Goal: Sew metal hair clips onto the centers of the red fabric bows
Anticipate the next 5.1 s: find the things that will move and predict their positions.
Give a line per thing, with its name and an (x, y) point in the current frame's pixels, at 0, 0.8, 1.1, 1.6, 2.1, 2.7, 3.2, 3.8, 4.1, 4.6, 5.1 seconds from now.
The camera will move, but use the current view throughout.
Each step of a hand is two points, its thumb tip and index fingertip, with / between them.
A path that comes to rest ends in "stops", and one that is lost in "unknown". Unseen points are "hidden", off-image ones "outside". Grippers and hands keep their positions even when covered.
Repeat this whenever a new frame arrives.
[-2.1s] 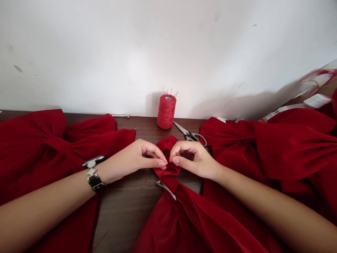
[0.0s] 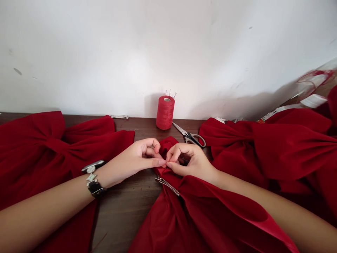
red fabric bow with metal hair clip: (176, 190) (176, 191) (175, 194) stops
left hand: (168, 161)/(156, 156) (167, 166)/(168, 165) (169, 171)/(168, 174) (169, 169)/(170, 171) (169, 170)/(170, 170) (168, 170)/(168, 172) (166, 170)/(166, 171) (167, 171)/(166, 171) (167, 171)/(166, 171) (166, 170)/(163, 171) (165, 171)/(163, 169)
right hand: (166, 166)/(176, 167) (165, 167)/(171, 168) (163, 168)/(168, 169) (171, 159)/(170, 161) (169, 174)/(168, 171) (170, 175)/(169, 176) (169, 177)/(169, 175) (170, 173)/(165, 172) (168, 173)/(166, 176) (166, 172)/(164, 173) (165, 168)/(167, 169)

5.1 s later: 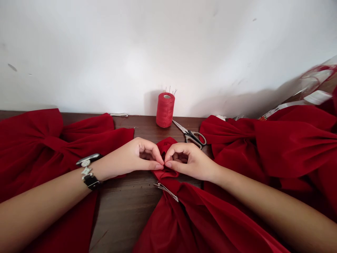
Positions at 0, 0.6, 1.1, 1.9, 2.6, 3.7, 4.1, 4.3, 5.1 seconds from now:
left hand: (165, 169)/(163, 167) (165, 168)/(161, 167) (165, 169)/(161, 167) (161, 166)/(159, 175) (160, 167)/(160, 176) (160, 163)/(157, 173) (161, 164)/(157, 175) (161, 165)/(157, 176) (157, 173)/(152, 175)
right hand: (165, 166)/(167, 167) (166, 172)/(168, 177) (168, 169)/(168, 169) (162, 169)/(161, 170) (158, 172)/(161, 172) (165, 167)/(166, 161) (161, 168)/(163, 167) (161, 169)/(166, 170) (172, 166)/(177, 170)

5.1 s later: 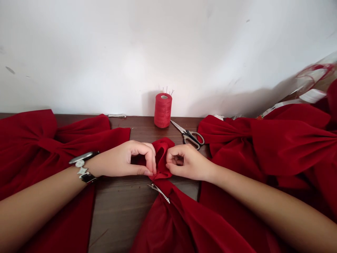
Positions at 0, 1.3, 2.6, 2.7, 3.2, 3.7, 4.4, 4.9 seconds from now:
left hand: (154, 174)/(149, 176) (162, 171)/(162, 172) (161, 171)/(163, 171) (160, 171)/(163, 172) (161, 171)/(155, 163) (163, 169)/(156, 156) (159, 174)/(155, 159) (160, 177)/(154, 160)
right hand: (169, 167)/(174, 170) (161, 167)/(164, 168) (160, 170)/(166, 170) (160, 170)/(167, 170) (159, 173)/(160, 170) (157, 174)/(155, 169) (159, 173)/(161, 173) (160, 173)/(162, 175)

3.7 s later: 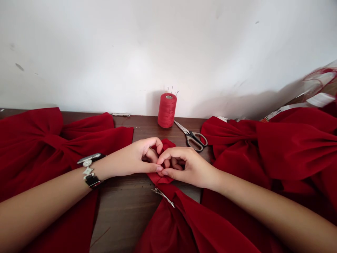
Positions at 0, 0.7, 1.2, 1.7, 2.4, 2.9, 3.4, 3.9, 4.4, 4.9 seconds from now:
red fabric bow with metal hair clip: (173, 199) (173, 199) (173, 199) (173, 199) (174, 196) (174, 200) (176, 199) (177, 197) (179, 193) (179, 192)
black-handled scissors: (190, 134) (190, 134) (190, 134) (190, 134) (190, 134) (190, 134) (190, 134) (190, 134) (189, 135) (200, 138)
left hand: (167, 169)/(160, 156) (163, 174)/(159, 158) (164, 177)/(158, 160) (165, 175)/(159, 159) (151, 176)/(147, 169) (149, 187)/(144, 183) (166, 164)/(150, 156) (169, 176)/(164, 176) (167, 167)/(161, 171) (166, 155)/(155, 161)
right hand: (161, 174)/(159, 169) (162, 173)/(165, 173) (163, 174)/(165, 175) (162, 172)/(164, 173) (171, 169)/(174, 174) (172, 169)/(175, 175) (162, 175)/(166, 173) (164, 169)/(165, 173) (196, 144)/(199, 141) (207, 146)/(208, 145)

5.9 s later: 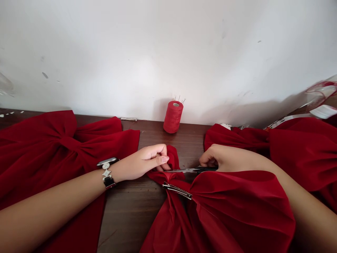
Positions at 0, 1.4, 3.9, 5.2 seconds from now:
red fabric bow with metal hair clip: (185, 193) outside stops
black-handled scissors: (195, 170) (202, 148) stops
left hand: (172, 157)/(162, 163) (137, 239)/(145, 235) unknown
right hand: (206, 175)/(217, 177) (190, 166)/(196, 167) (179, 118)/(175, 118) (215, 89)/(215, 98)

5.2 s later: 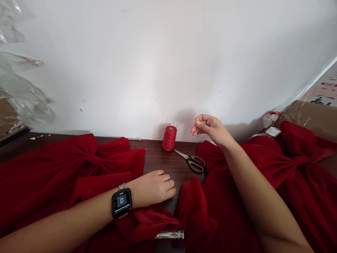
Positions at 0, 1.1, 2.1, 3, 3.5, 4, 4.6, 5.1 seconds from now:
left hand: (168, 189)/(169, 192) (167, 182)/(167, 186) (168, 177)/(167, 182) (163, 162)/(170, 154) (169, 164)/(170, 164) (176, 192)/(177, 195) (184, 242)/outside unknown
right hand: (194, 121)/(197, 125) (174, 140)/(174, 143) (176, 141)/(173, 142) (167, 166)/(171, 168) (182, 168)/(183, 171) (176, 153)/(176, 155) (181, 144)/(180, 147) (177, 162)/(173, 162)

